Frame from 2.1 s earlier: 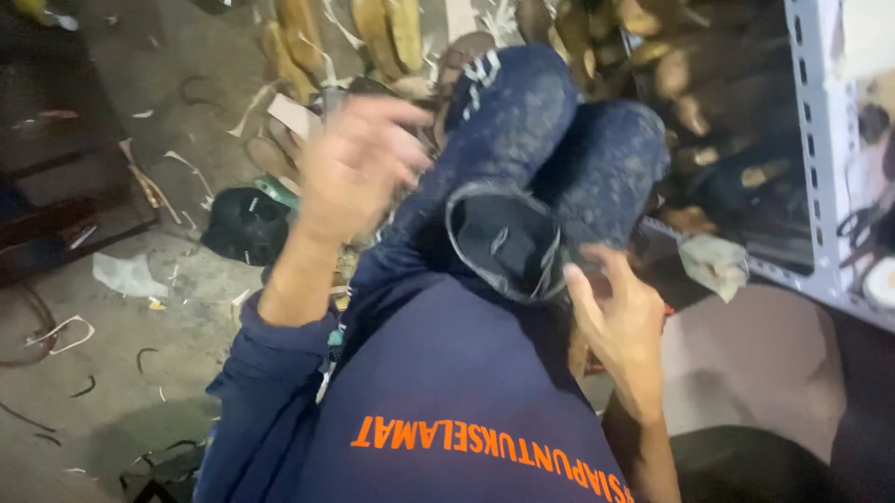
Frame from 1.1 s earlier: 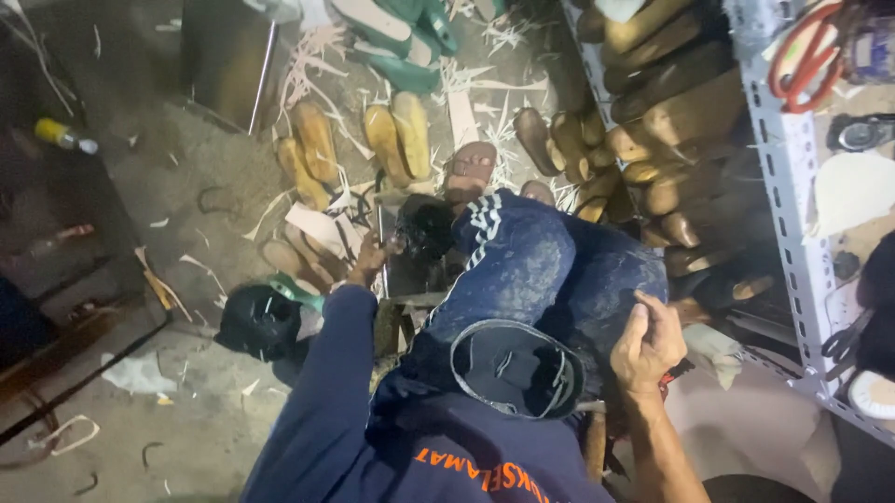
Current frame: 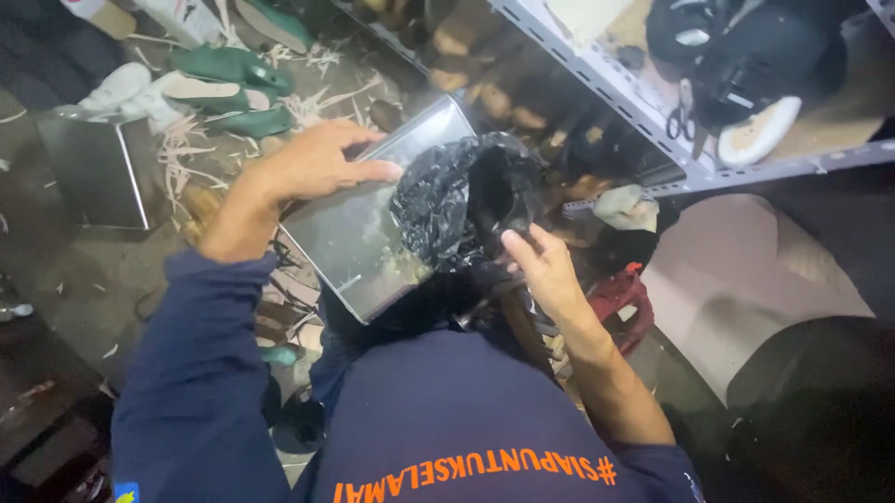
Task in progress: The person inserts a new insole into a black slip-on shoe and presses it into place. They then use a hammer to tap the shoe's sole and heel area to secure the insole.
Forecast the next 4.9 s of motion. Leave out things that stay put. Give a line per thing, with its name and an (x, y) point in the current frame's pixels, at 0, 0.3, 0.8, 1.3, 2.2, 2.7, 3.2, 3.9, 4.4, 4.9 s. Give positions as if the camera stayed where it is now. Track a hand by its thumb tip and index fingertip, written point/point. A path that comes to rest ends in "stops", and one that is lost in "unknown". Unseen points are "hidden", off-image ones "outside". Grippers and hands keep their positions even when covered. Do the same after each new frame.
black shoe upper: (401, 301) (401, 301) (401, 301) (401, 301) (401, 301) (401, 301) (401, 301) (401, 301) (387, 279) (378, 265)
shiny metal tray: (389, 207) (400, 187) (400, 187) (400, 187) (400, 187) (400, 187) (400, 187) (374, 192) (228, 198) (281, 255)
black plastic bag: (464, 200) (482, 193) (361, 127) (371, 133) (341, 134) (361, 136) (402, 166) (434, 201) (221, 167) (277, 225)
pale yellow insole piece: hidden hidden (448, 189) (453, 179) (683, 61) (490, 263) (495, 258) (477, 224) stops
left hand: (401, 179)/(386, 148) (488, 293)/(470, 179) (313, 211)/(305, 181) (425, 283)/(421, 217) (410, 287)/(414, 228) (285, 238)/(349, 172) (399, 188)/(403, 171) (312, 190)/(248, 155) (192, 256)/(200, 263) (264, 293)/(274, 307)
right hand: (505, 236)/(501, 239) (510, 191)/(524, 222) (489, 136)/(483, 142) (443, 206)/(449, 215) (680, 80)/(672, 84) (474, 298)/(488, 260) (491, 271)/(485, 262) (506, 218)/(505, 179) (442, 282)/(450, 251) (448, 235)/(437, 219)

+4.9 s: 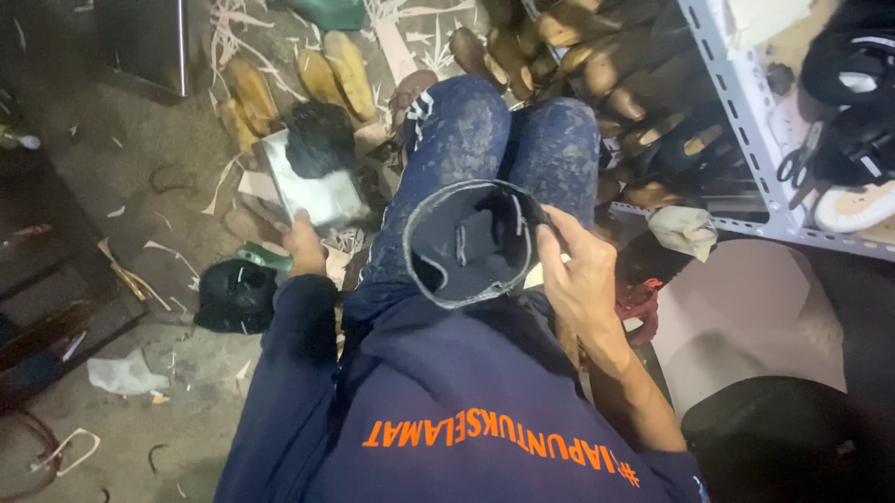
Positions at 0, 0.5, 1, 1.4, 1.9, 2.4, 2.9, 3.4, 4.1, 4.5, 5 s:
black shoe upper: (473, 243) (457, 289) (486, 260) (493, 267) (531, 278) (478, 304) (484, 298) (442, 252) (409, 226) (422, 209) (415, 238)
shiny metal tray: (316, 170) (347, 177) stops
black plastic bag: (320, 137) (373, 154) stops
pale yellow insole piece: (536, 275) (536, 275) (536, 275) (536, 275) (536, 275) (536, 275) (536, 275) (536, 275) (571, 256) (592, 239) (493, 205)
left hand: (291, 206)/(296, 223) (476, 256)/(451, 268) (473, 249)/(452, 259) (465, 248)/(478, 239) (474, 274)/(492, 264) (454, 272)/(464, 268) (497, 279)/(472, 268) (444, 254)/(437, 253) (438, 244)/(433, 232) (432, 237)/(426, 221) (434, 228)/(427, 223)
right hand: (544, 227)/(537, 205) (501, 246)/(497, 218) (500, 259)/(493, 222) (510, 248)/(512, 208) (525, 239)/(520, 212) (508, 269)/(497, 231) (493, 267)/(496, 249) (519, 228)/(515, 241) (575, 254)/(596, 250) (604, 227)/(619, 220) (494, 199)/(506, 192)

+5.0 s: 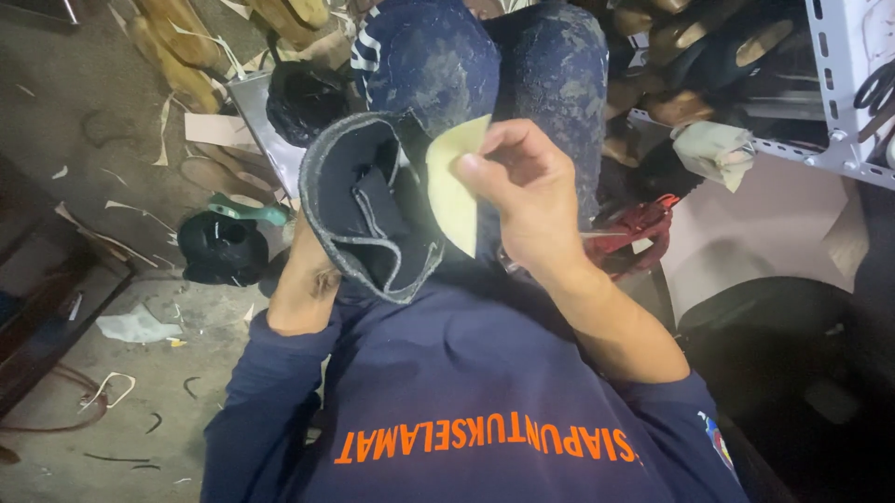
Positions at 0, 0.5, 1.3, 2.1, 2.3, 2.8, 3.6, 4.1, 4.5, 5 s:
black shoe upper: (371, 205) (396, 211) (381, 200) (432, 282) (440, 280) (445, 270) (449, 274) (435, 284) (419, 270) (414, 230)
pale yellow insole piece: (454, 182) (431, 184) (451, 175) (493, 223) (487, 219) (492, 218) (495, 218) (487, 215) (505, 225) (534, 240)
left hand: (393, 190)/(385, 179) (385, 195)/(379, 185) (382, 192)/(377, 175) (419, 234)/(397, 230) (422, 237)/(401, 233) (417, 223)/(400, 219) (424, 224)/(411, 223) (420, 200)/(421, 173) (428, 211)/(422, 173) (428, 239)/(408, 176)
right hand: (459, 163)/(477, 150) (445, 165)/(444, 159) (447, 162)/(479, 78) (459, 250)/(459, 153) (456, 223)/(458, 156) (462, 211)/(481, 129) (483, 213)/(473, 143) (467, 222)/(475, 158) (453, 204)/(465, 195) (466, 198)/(487, 155)

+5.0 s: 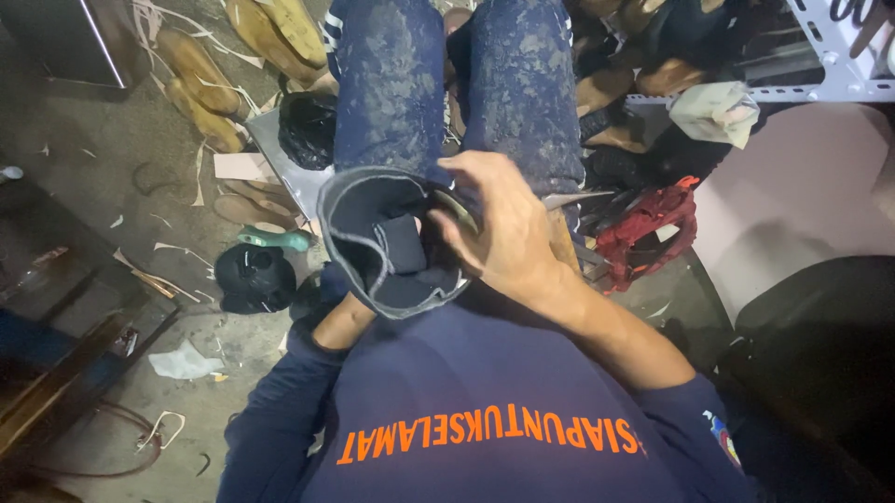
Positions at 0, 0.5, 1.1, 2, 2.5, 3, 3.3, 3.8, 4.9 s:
black shoe upper: (396, 240) (396, 223) (388, 197) (399, 266) (388, 241) (426, 294) (403, 287) (385, 290) (409, 310)
pale yellow insole piece: (459, 214) hidden hidden (439, 226) hidden hidden hidden hidden hidden
left hand: (415, 250)/(393, 197) (411, 233)/(385, 199) (384, 220)/(373, 199) (416, 193)/(411, 182) (430, 207)/(426, 204) (346, 232)/(392, 215) (383, 204)/(364, 217) (361, 211)/(381, 209) (413, 232)/(404, 218)
right hand: (434, 203)/(442, 162) (426, 193)/(435, 177) (433, 192)/(440, 199) (481, 174)/(477, 136) (393, 199)/(391, 147) (414, 228)/(437, 199) (413, 226)/(427, 219) (426, 238)/(422, 213) (422, 233)/(443, 184)

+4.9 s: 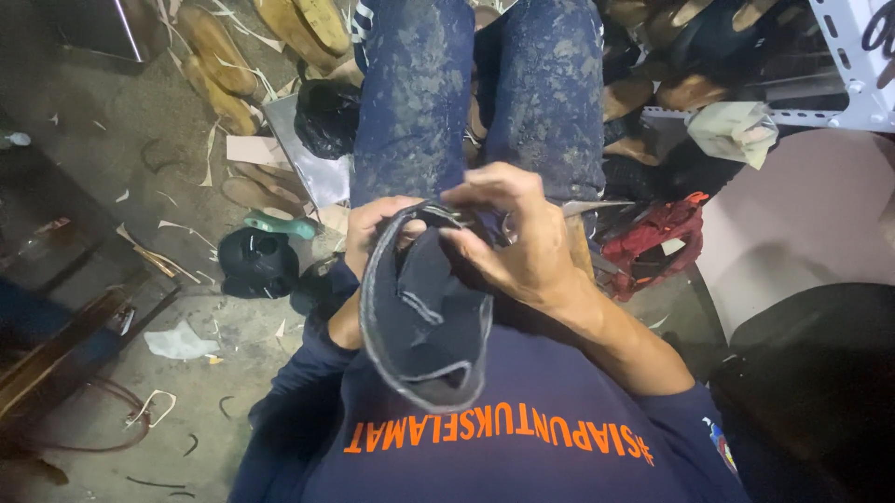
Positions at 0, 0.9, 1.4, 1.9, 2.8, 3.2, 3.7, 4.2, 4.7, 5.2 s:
black shoe upper: (424, 305) (448, 269) (415, 305) (401, 302) (435, 253) (447, 188) (449, 198) (417, 193) (437, 159) (405, 201)
left hand: (430, 227)/(422, 213) (425, 206)/(404, 200) (444, 214)/(442, 208) (458, 236)/(439, 248) (447, 208)/(435, 195) (396, 178)/(398, 138) (403, 128)/(413, 159) (397, 88)/(375, 134) (381, 132)/(395, 148) (387, 176)/(395, 166)
right hand: (445, 229)/(471, 181) (458, 221)/(462, 176) (457, 233)/(458, 210) (468, 215)/(460, 213) (473, 212)/(473, 172) (518, 199)/(520, 178) (495, 187)/(503, 145) (452, 233)/(459, 242) (484, 161)/(488, 130) (406, 170)/(407, 159)

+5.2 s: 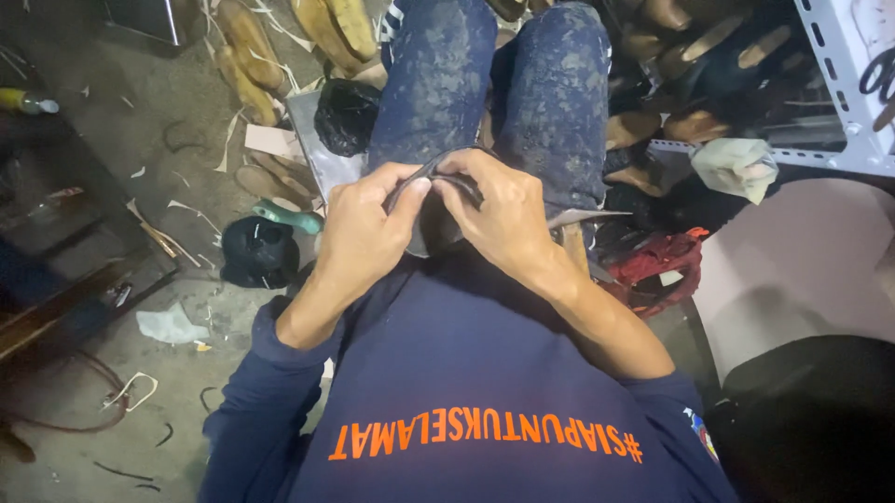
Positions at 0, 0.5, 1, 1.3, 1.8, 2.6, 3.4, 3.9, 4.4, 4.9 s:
black shoe upper: (436, 207) (436, 199) (447, 192) (486, 174) (470, 155) (469, 215) (469, 215) (469, 215) hidden hidden
shiny metal tray: (327, 142) (327, 142) (327, 142) (327, 142) (327, 142) (332, 168) (377, 169) (367, 86) (455, 122) (455, 122)
black plastic bag: (347, 116) (347, 116) (347, 116) (347, 116) (347, 116) (347, 116) (376, 140) (446, 106) (565, 161) (380, 57)
left hand: (422, 182)/(430, 174) (411, 186)/(421, 176) (404, 173)/(417, 164) (462, 185)/(442, 88) (445, 128)/(453, 135) (305, 149)/(286, 143) (359, 165)/(334, 160) (342, 41)/outside (548, 251)/(546, 109) (314, 85)/(312, 33)
right hand: (439, 178)/(442, 168) (458, 158)/(463, 157) (514, 158)/(494, 128) (491, 160)/(484, 160) (458, 167)/(458, 167) (603, 153)/(613, 110) (610, 174)/(615, 145) (619, 183)/(583, 132) (643, 119)/(653, 178) (578, 118)/(583, 103)

